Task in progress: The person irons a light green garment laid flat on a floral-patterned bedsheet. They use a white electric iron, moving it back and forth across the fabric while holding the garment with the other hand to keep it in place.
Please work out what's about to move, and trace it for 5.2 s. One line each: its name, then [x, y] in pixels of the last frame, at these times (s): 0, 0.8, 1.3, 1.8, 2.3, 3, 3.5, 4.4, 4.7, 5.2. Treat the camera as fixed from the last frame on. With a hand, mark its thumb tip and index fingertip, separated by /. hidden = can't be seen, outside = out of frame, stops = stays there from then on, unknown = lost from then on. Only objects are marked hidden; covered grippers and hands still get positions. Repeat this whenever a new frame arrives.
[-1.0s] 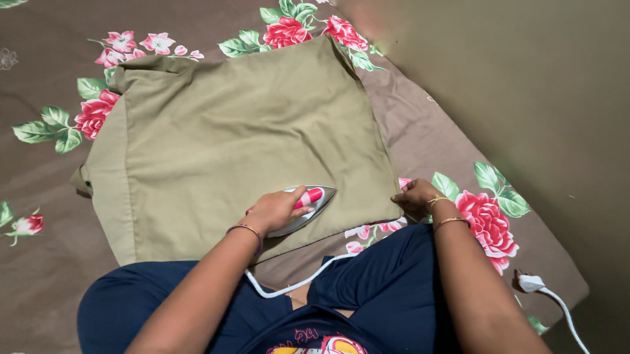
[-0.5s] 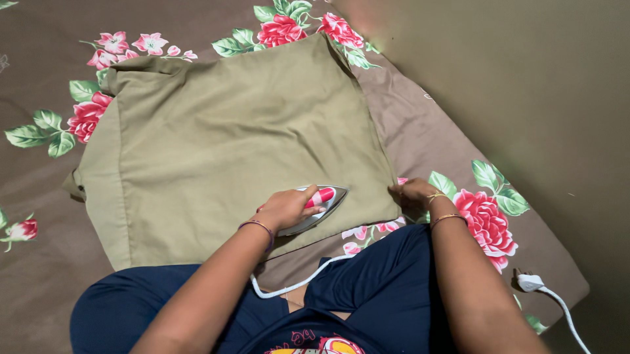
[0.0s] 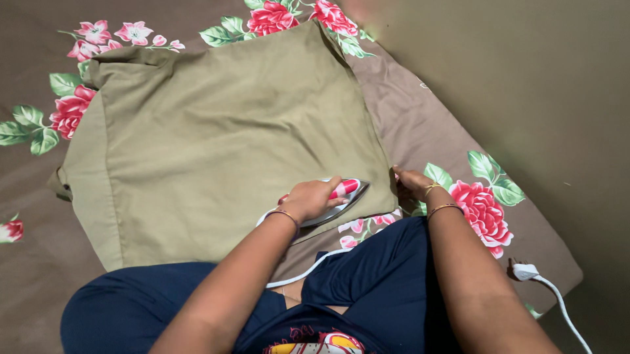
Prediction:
white and pink electric iron: [326, 201] [312, 202] [295, 199] [305, 186] [315, 166] [295, 174] [277, 177] [286, 153] [287, 154] [290, 171]
left hand: [346, 202]/[336, 187] [329, 197]/[319, 184] [311, 193]/[300, 183] [318, 177]/[305, 168] [330, 158]/[316, 151] [307, 163]/[292, 158] [286, 163]/[272, 162] [296, 137]/[282, 136] [298, 139]/[283, 137] [303, 159]/[287, 154]
right hand: [395, 166]/[392, 183] [397, 169]/[393, 186] [393, 169]/[393, 184] [386, 167]/[392, 156] [385, 170]/[389, 156] [383, 172]/[393, 146] [382, 173]/[391, 148] [381, 170]/[390, 151] stops

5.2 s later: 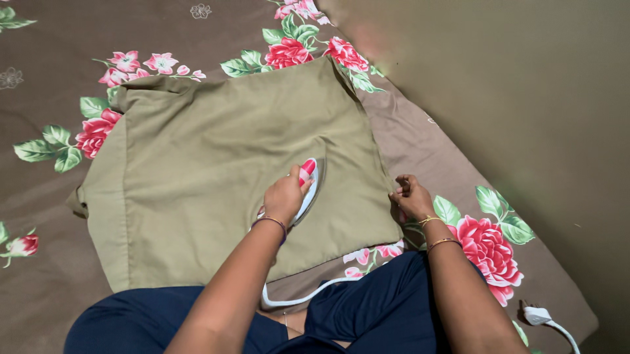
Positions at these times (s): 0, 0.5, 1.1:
white and pink electric iron: [299, 192] [307, 205] [310, 205]
left hand: [312, 181]/[297, 176] [328, 202]/[312, 194] [332, 200]/[316, 192]

